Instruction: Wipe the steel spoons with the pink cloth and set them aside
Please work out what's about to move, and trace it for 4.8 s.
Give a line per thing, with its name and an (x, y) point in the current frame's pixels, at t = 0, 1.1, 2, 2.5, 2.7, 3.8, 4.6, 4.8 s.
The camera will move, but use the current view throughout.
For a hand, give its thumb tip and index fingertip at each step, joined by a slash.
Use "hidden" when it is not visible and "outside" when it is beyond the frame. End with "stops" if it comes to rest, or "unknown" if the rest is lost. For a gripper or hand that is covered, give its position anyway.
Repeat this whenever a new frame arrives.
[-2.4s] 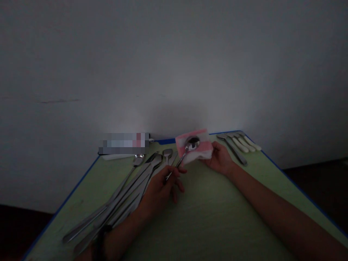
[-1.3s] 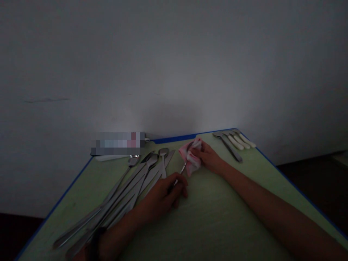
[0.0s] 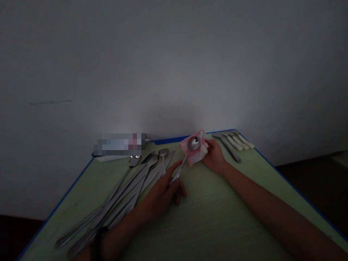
steel spoon: (185, 159) (185, 165) (187, 166) (186, 169) (188, 167) (188, 170) (185, 163) (188, 165)
pink and white cloth: (195, 149) (194, 147) (194, 151) (191, 155) (195, 149) (193, 155) (191, 156) (194, 152)
left hand: (180, 180)/(182, 163) (182, 186)/(184, 166) (182, 185)/(186, 166) (183, 190)/(187, 169) (182, 189)/(186, 169) (185, 200)/(186, 169) (185, 187)/(189, 177) (187, 194)/(190, 186)
right hand: (203, 140)/(200, 141) (200, 139)/(195, 140) (197, 142)/(191, 148) (190, 150)/(188, 150) (193, 146)/(192, 144) (191, 147)/(186, 151) (191, 146)/(186, 153) (195, 142)/(188, 147)

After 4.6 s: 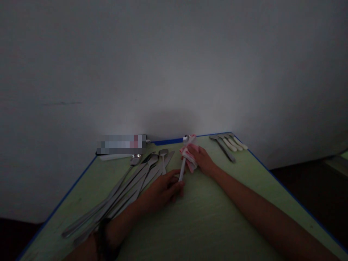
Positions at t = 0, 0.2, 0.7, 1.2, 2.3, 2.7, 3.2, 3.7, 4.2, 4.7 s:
steel spoon: (184, 162) (187, 163) (187, 170) (188, 168) (185, 165) (187, 165) (186, 161) (184, 164) stops
pink and white cloth: (189, 155) (192, 152) (196, 149) (195, 151) (192, 151) (193, 152) (190, 151) (189, 153) (193, 146) (189, 152)
left hand: (183, 183)/(187, 175) (185, 189)/(187, 182) (185, 197)/(187, 194) (183, 196)/(186, 191) (185, 188)/(183, 195) (185, 190)/(185, 197) (185, 186)/(186, 193) (186, 194)/(186, 204) (184, 192)/(186, 203) (182, 191)/(188, 197)
right hand: (189, 146)/(185, 152) (193, 142)/(187, 147) (200, 139)/(193, 141) (195, 143)/(191, 143) (192, 144)/(188, 146) (192, 144)/(189, 146) (196, 141)/(185, 150) (192, 144)/(190, 157) (201, 139)/(193, 149) (191, 146)/(189, 152)

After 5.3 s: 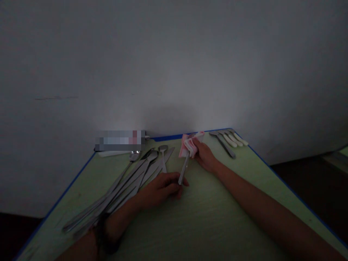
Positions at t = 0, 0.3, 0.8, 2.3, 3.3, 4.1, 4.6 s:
steel spoon: (186, 159) (186, 160) (185, 159) (184, 159) (183, 160) (179, 156) (179, 162)
left hand: (181, 187)/(187, 187) (182, 186)/(187, 188) (178, 185)/(182, 190) (179, 185)/(182, 188) (177, 175)/(171, 192) (173, 166)/(182, 170) (178, 173)/(184, 172)

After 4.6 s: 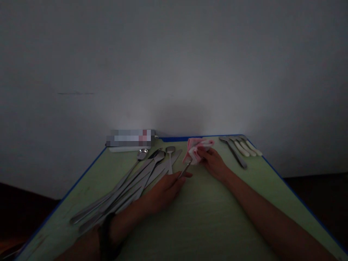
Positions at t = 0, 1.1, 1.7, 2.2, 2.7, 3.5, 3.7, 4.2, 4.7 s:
steel spoon: (187, 167) (185, 163) (185, 171) (182, 165) (192, 159) (195, 157) (195, 160) (189, 154) (197, 161)
pink and white cloth: (197, 150) (199, 154) (201, 168) (200, 162) (205, 150) (202, 149) (206, 145) (206, 146) (210, 147)
left hand: (185, 179)/(191, 177) (177, 167)/(180, 159) (176, 175)/(177, 193) (170, 162)/(175, 177) (177, 169)/(186, 168) (187, 177)/(191, 170) (187, 178)/(191, 170) (174, 163)/(179, 157) (183, 175)/(190, 164)
right hand: (198, 152)/(197, 151) (199, 154)/(199, 151) (199, 165)/(190, 166) (198, 158)/(193, 159) (204, 144)/(202, 145) (208, 141)/(202, 145) (213, 137)/(208, 139) (211, 140)/(208, 139) (210, 143)/(208, 141)

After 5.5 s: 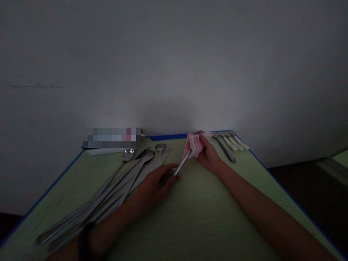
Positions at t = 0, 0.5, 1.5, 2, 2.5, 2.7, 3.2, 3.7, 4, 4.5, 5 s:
steel spoon: (188, 155) (181, 162) (184, 167) (183, 168) (183, 167) (183, 166) (183, 166) (183, 158) (184, 161) (178, 159) (184, 166)
pink and white cloth: (195, 144) (191, 141) (192, 152) (191, 153) (191, 152) (191, 153) (190, 152) (193, 148) (193, 147) (181, 154) (195, 144)
left hand: (176, 176)/(180, 166) (172, 186)/(178, 191) (174, 196)/(182, 197) (172, 196)/(181, 197) (176, 193)/(181, 195) (176, 192)/(181, 194) (176, 193)/(181, 195) (172, 180)/(180, 175) (176, 185)/(185, 179) (174, 184)/(181, 179) (175, 194)/(179, 193)
right hand: (199, 136)/(196, 137) (197, 138)/(196, 137) (191, 152)/(188, 147) (191, 153)/(188, 149) (191, 152)/(188, 149) (191, 151)/(190, 149) (191, 151)/(188, 150) (199, 134)/(191, 140) (200, 134)/(192, 140) (184, 145)/(181, 154) (202, 133)/(194, 140)

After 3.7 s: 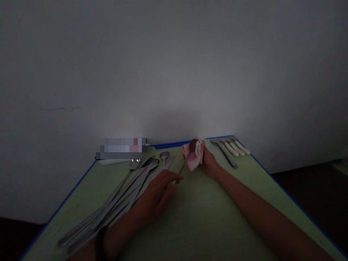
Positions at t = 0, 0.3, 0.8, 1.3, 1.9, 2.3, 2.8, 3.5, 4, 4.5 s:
steel spoon: (184, 165) (185, 168) (180, 166) (185, 173) (185, 174) (184, 170) (180, 167) (187, 169) (181, 169) (188, 171)
pink and white cloth: (194, 154) (194, 153) (183, 161) (196, 151) (190, 156) (193, 155) (193, 155) (191, 157) stops
left hand: (174, 186)/(182, 181) (178, 191)/(186, 185) (177, 190)/(183, 185) (178, 200)/(181, 198) (182, 204)/(185, 201) (180, 196)/(184, 192) (171, 186)/(178, 175) (183, 198)/(191, 180) (171, 190)/(180, 184) (186, 202)/(194, 186)
right hand: (199, 141)/(192, 147) (199, 142)/(193, 147) (185, 153)/(183, 161) (202, 140)/(195, 147) (188, 152)/(187, 154) (198, 142)/(191, 147) (197, 143)/(190, 148) (190, 150)/(186, 153) (193, 146)/(187, 150) (191, 150)/(186, 153)

